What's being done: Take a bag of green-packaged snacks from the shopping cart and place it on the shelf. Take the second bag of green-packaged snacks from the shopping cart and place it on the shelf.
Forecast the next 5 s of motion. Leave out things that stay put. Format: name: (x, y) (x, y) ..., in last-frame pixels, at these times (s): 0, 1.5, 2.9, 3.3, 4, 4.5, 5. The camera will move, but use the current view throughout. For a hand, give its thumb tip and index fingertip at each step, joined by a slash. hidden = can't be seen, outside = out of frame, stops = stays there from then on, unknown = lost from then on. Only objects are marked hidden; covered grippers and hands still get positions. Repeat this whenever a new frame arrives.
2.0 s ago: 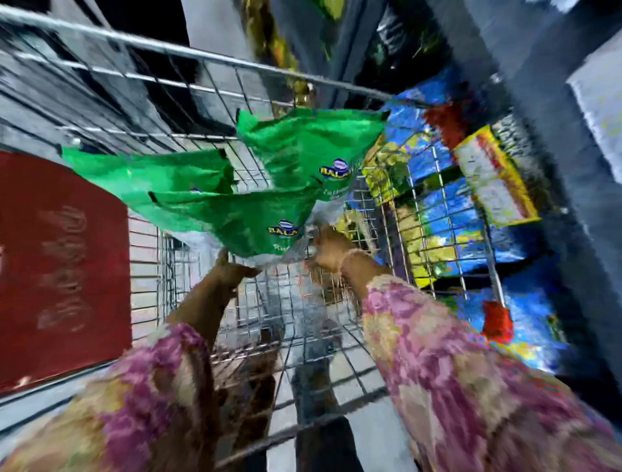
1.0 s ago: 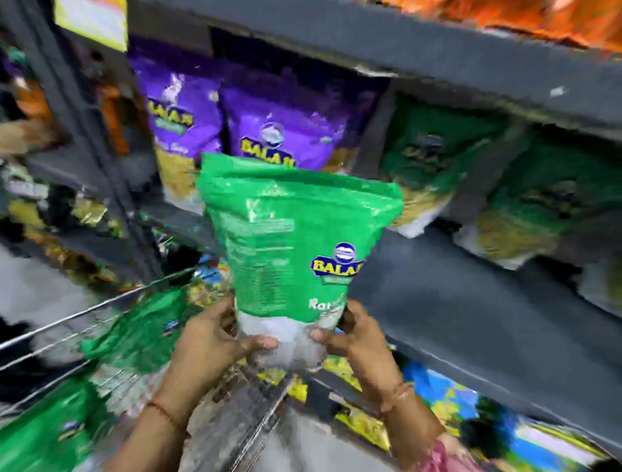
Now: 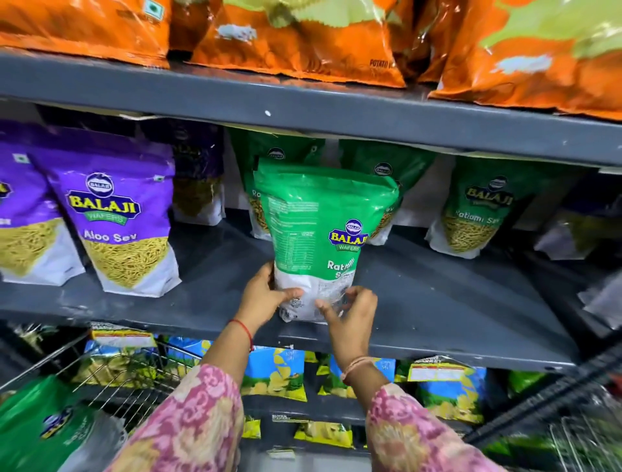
green Balaji snack bag: (319, 238) (309, 240) hidden (297, 248) stops
green Balaji snack bag: (51, 428) (51, 428) (45, 435) (31, 381) (475, 271) (440, 250) (448, 255)
left hand: (301, 294)/(289, 264) (293, 321)/(277, 298) outside (66, 456)/(46, 453) (421, 326)/(408, 298) (403, 286)/(384, 267) (448, 318)/(431, 320)
right hand: (314, 302)/(342, 292) (335, 303)/(335, 303) (101, 436)/(105, 411) (111, 409)/(109, 382) (462, 326)/(469, 312) (437, 301)/(460, 291) (416, 311)/(439, 290)

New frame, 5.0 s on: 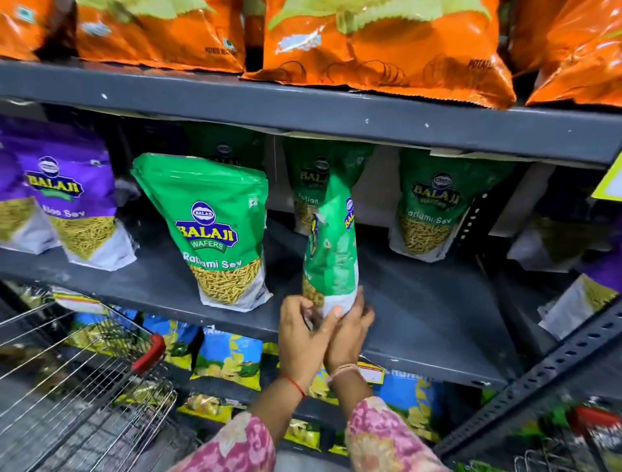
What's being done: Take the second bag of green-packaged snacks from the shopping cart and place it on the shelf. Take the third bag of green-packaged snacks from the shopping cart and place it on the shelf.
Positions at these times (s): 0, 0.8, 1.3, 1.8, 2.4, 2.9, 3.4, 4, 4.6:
green Balaji snack bag: outside outside outside outside outside outside (339, 315) (453, 263) (444, 260)
left hand: (341, 310)/(316, 309) (299, 315)/(288, 287) (137, 356)/(128, 355) unknown
right hand: (327, 303)/(359, 286) (338, 310)/(339, 295) (152, 386)/(188, 340) outside outside outside/(4, 361) (348, 380)/(352, 371) (459, 303)/(467, 295) (414, 342)/(449, 320)

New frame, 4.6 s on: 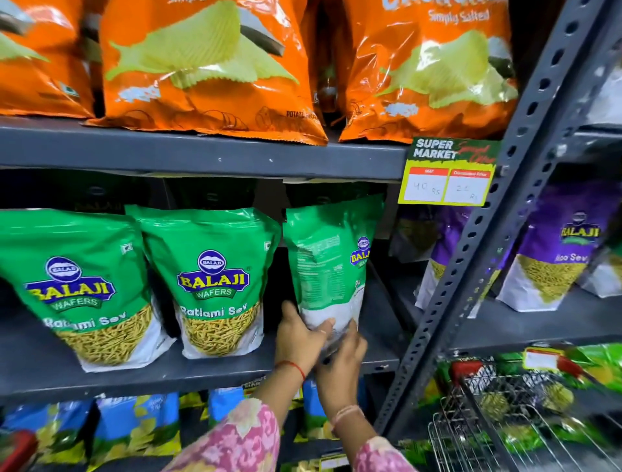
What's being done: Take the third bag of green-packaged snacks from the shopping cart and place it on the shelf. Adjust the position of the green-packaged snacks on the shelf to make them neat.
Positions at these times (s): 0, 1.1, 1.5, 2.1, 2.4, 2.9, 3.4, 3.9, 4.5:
green Balaji snack bag: (80, 289) (80, 289) (80, 289) (74, 285) (40, 288) (23, 300) stops
green Balaji snack bag: (212, 280) (212, 280) (212, 280) (212, 280) (212, 280) (212, 280) (203, 280) (166, 287) (166, 287)
left hand: (333, 320)/(301, 313) (307, 351)/(291, 319) (141, 370)/(123, 377) (69, 363)/(54, 323) (29, 365)/(17, 327) (59, 409)/(59, 397) (191, 347)/(184, 310) (156, 360)/(141, 343) (322, 349)/(298, 308)
right hand: (319, 347)/(345, 319) (355, 333)/(372, 318) (134, 404)/(168, 355) (84, 365)/(124, 316) (39, 366)/(85, 316) (189, 385)/(218, 357) (214, 358)/(235, 326) (202, 372)/(250, 336) (331, 345)/(356, 308)

